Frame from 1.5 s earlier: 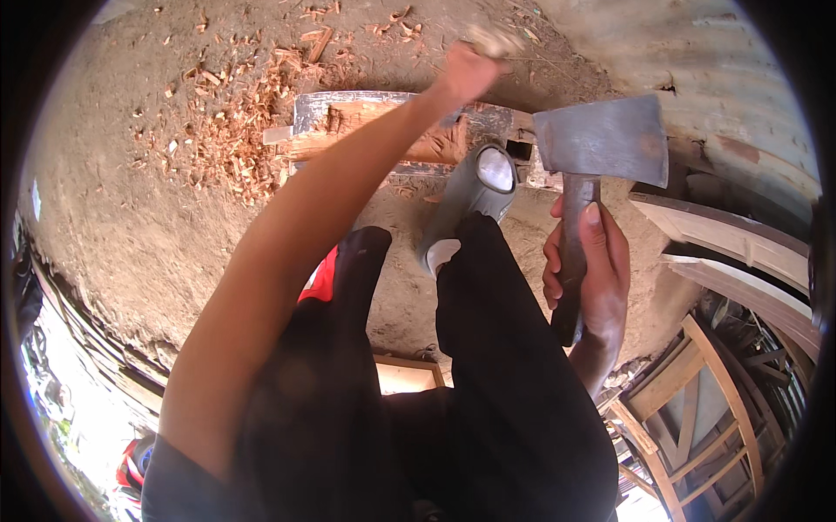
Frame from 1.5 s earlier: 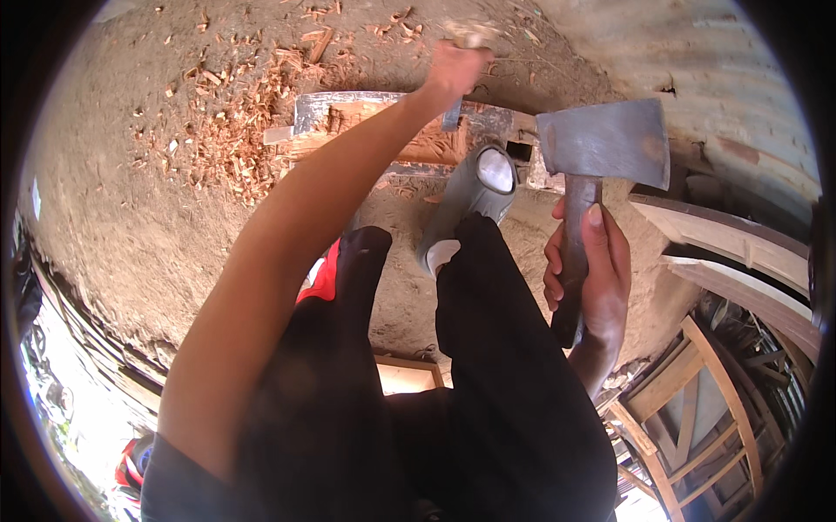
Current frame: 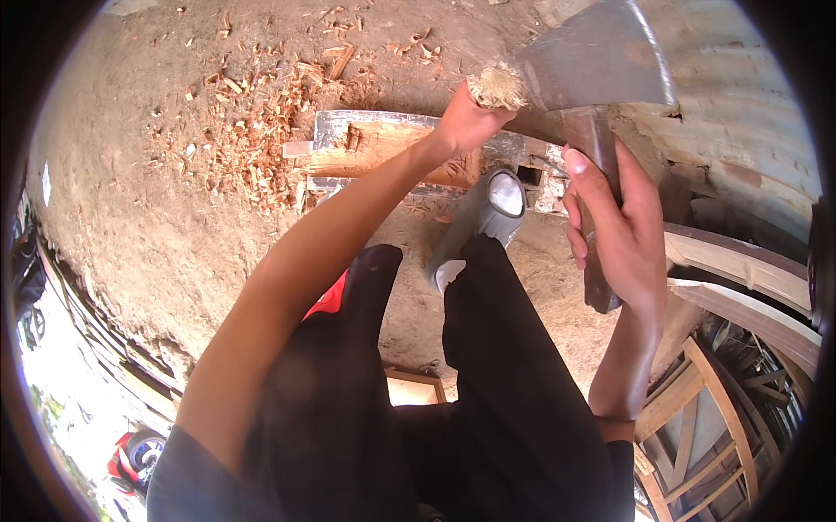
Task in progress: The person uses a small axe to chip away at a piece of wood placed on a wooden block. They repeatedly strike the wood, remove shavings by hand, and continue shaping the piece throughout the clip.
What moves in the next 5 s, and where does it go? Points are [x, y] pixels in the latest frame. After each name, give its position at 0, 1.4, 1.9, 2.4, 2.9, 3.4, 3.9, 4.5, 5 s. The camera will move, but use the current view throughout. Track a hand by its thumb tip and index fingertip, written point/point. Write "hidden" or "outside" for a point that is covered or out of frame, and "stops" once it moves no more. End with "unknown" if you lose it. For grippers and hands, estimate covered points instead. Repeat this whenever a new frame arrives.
small axe with dark handle: [589, 124] [588, 217] [639, 217] [602, 217] [599, 233] [613, 242] [580, 218] [584, 224] [616, 227]
chisel with frayed wooden handle: [483, 107] [452, 130] [469, 126] [515, 174] [508, 187] [522, 172] [511, 154] [519, 163] [514, 161]
left hand: [515, 111]/[518, 95] [486, 115]/[486, 100] [497, 132]/[495, 113] [528, 190]/[530, 173] [516, 209]/[530, 194] [536, 182]/[543, 169] [537, 158]/[539, 146] [537, 173]/[537, 163] [535, 174]/[536, 164]
right hand: [569, 150]/[559, 155] [586, 237]/[566, 240] [621, 240]/[590, 227] [596, 233]/[577, 232] [606, 251]/[582, 254] [601, 258]/[586, 254] [576, 236]/[568, 231] [584, 233]/[576, 232] [596, 234]/[587, 229]

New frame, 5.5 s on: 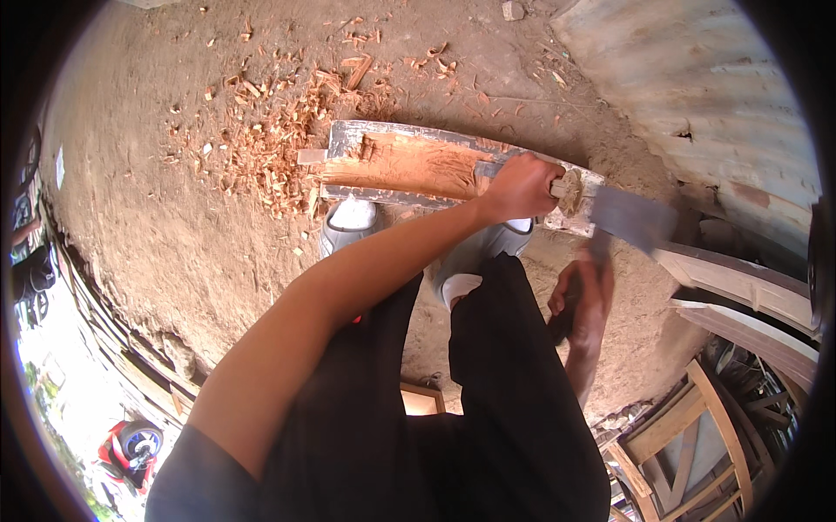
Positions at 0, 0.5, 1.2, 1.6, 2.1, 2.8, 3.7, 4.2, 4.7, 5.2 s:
small axe with dark handle: [602, 241] [592, 244] [658, 256] [636, 244] [588, 240] [626, 258] [578, 263] [570, 262] [562, 262] [555, 264]
chisel with frayed wooden handle: [525, 181] [525, 183] [520, 182] [517, 182] [516, 184] [517, 195] [421, 162] [306, 175] [284, 196] [254, 190]
left hand: [546, 194]/[545, 186] [543, 197]/[544, 188] [538, 196]/[539, 185] [540, 194]/[546, 185] [538, 198]/[543, 189] [534, 212]/[542, 201] [442, 163]/[436, 158] [302, 165]/[308, 165] [308, 183]/[303, 188] [276, 179]/[271, 172]
right hand: [594, 252]/[590, 245] [589, 254]/[582, 257] [621, 260]/[614, 260] [610, 256]/[601, 255] [583, 254]/[578, 257] [622, 272]/[605, 270] [577, 276]/[562, 279] [568, 277]/[553, 280] [558, 277]/[545, 280] [552, 278]/[539, 282]

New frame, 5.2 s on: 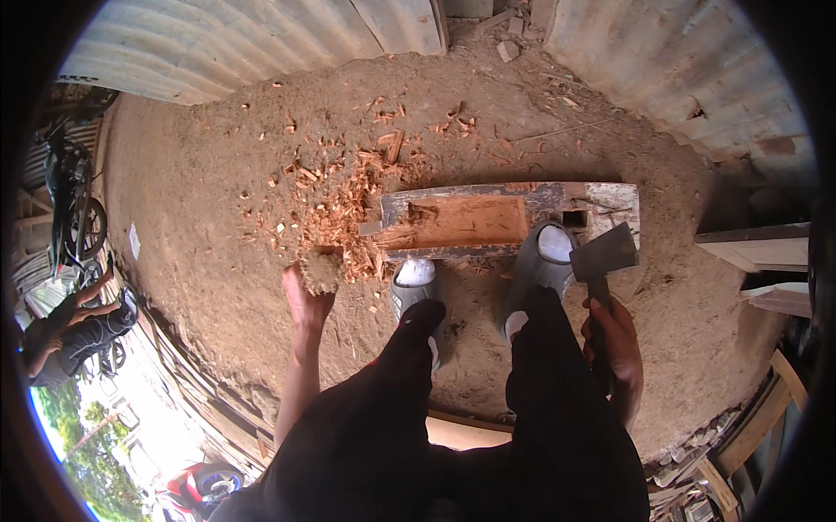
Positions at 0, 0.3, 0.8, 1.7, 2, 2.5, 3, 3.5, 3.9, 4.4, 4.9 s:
small axe with dark handle: [597, 286] [595, 282] [590, 284] [586, 288] [587, 287] [585, 289] [581, 289] stops
chisel with frayed wooden handle: [324, 261] [371, 243] [378, 225] [350, 243] [341, 251] [339, 255] [356, 241] [436, 277] [375, 233] [376, 230] [366, 229]
left hand: [341, 251]/[336, 245] [383, 237]/[384, 229] [382, 212]/[382, 209] [354, 230]/[354, 228] [356, 233]/[351, 235] [353, 250]/[344, 241] [372, 226]/[367, 226] [452, 270]/[452, 261] [372, 222]/[377, 215] [371, 212]/[378, 216] [360, 209]/[367, 214]

